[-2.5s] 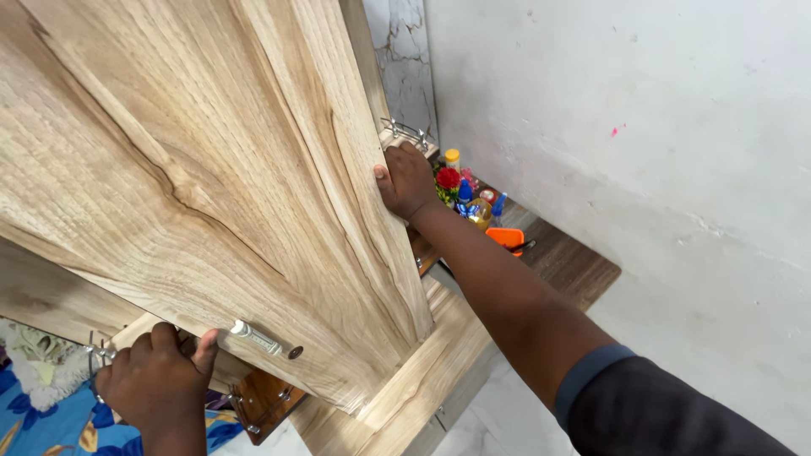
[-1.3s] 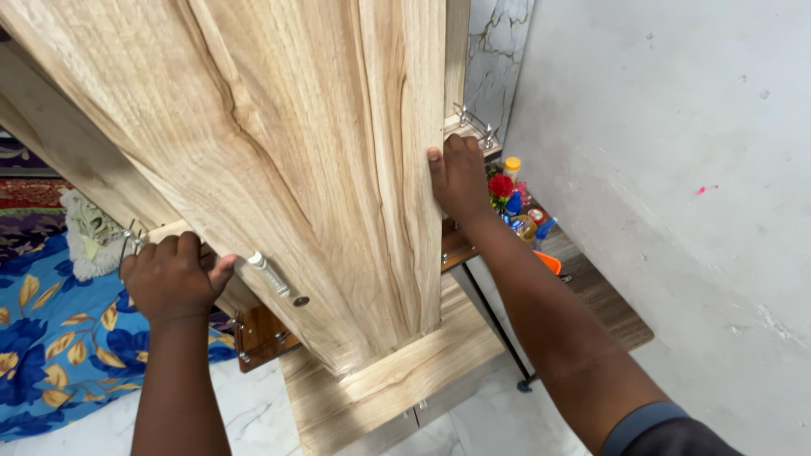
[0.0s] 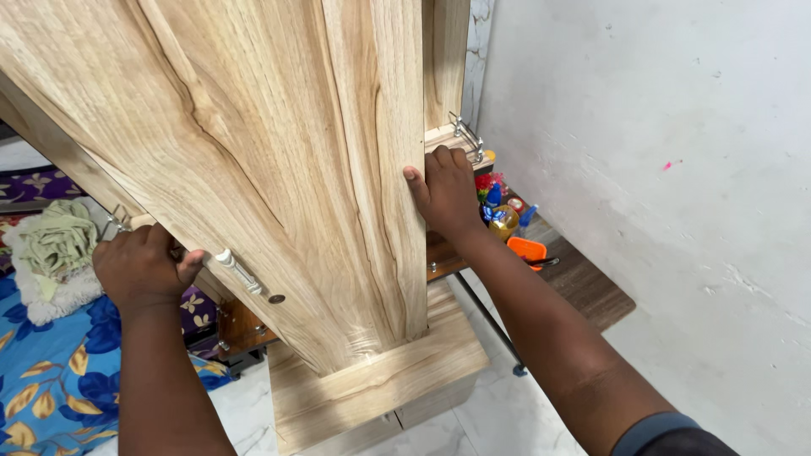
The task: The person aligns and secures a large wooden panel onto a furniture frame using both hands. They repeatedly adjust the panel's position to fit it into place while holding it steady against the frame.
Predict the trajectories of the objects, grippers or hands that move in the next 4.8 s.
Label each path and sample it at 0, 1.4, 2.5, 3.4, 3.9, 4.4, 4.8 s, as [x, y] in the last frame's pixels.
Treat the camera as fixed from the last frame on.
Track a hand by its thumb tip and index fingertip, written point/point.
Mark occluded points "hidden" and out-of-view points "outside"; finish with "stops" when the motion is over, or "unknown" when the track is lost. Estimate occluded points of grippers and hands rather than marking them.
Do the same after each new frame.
left hand: [212, 243]/[167, 255] [224, 244]/[181, 252] [224, 245]/[179, 256] [225, 249]/[182, 262] [226, 252]/[183, 265] [229, 255]/[183, 271] [231, 254]/[183, 274]
right hand: [406, 169]/[420, 168] [415, 163]/[426, 150] [410, 167]/[422, 155] [409, 167]/[418, 147] [409, 161]/[417, 145] [406, 158]/[412, 141] [403, 154]/[409, 138]

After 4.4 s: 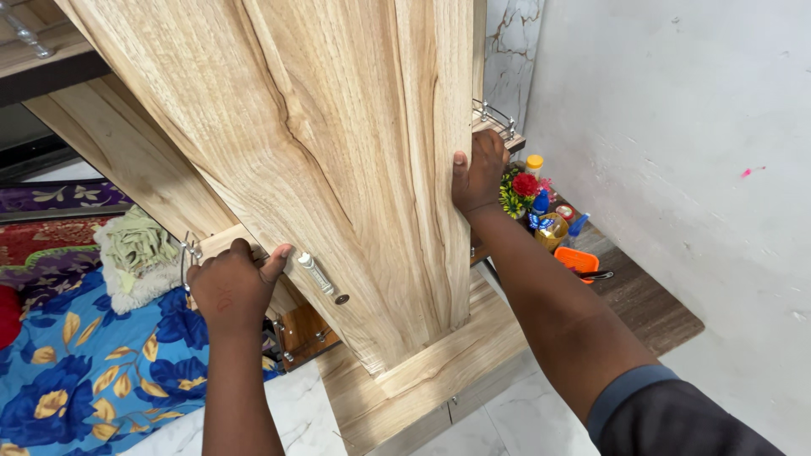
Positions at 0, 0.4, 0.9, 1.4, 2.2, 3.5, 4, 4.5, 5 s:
tall light-wood dressing cabinet: [343, 193] [343, 192] [336, 190] [332, 187] [329, 184] [324, 181] [335, 183] stops
left hand: [291, 248]/[249, 265] [293, 247]/[249, 267] [278, 244]/[239, 259] [274, 248]/[234, 263] [267, 244]/[229, 263] [261, 235]/[225, 252] [270, 233]/[231, 252] [271, 243]/[233, 256] [265, 239]/[236, 255]
right hand: [456, 152]/[459, 137] [452, 149]/[455, 134] [445, 150]/[450, 136] [437, 147]/[445, 141] [438, 144]/[449, 144] [441, 143]/[461, 160] [455, 142]/[464, 136] [453, 145]/[463, 147] [450, 147]/[462, 146]

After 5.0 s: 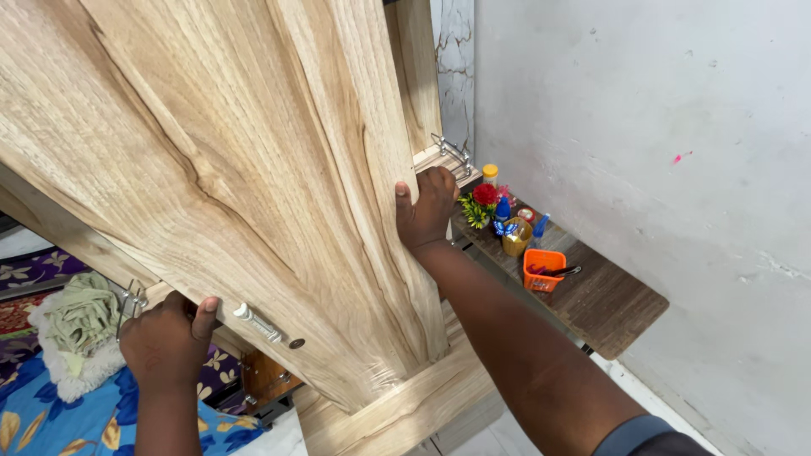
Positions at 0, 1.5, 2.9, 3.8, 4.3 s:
tall light-wood dressing cabinet: [285, 237] [263, 237] [265, 234] [283, 237] [280, 240]
left hand: [219, 296]/[193, 314] [204, 310]/[171, 333] [193, 300]/[161, 323] [219, 308]/[188, 321] [222, 313]/[186, 328]
right hand: [397, 186]/[412, 181] [366, 182]/[383, 173] [375, 181]/[392, 174] [388, 188]/[400, 171] [385, 191]/[397, 169]

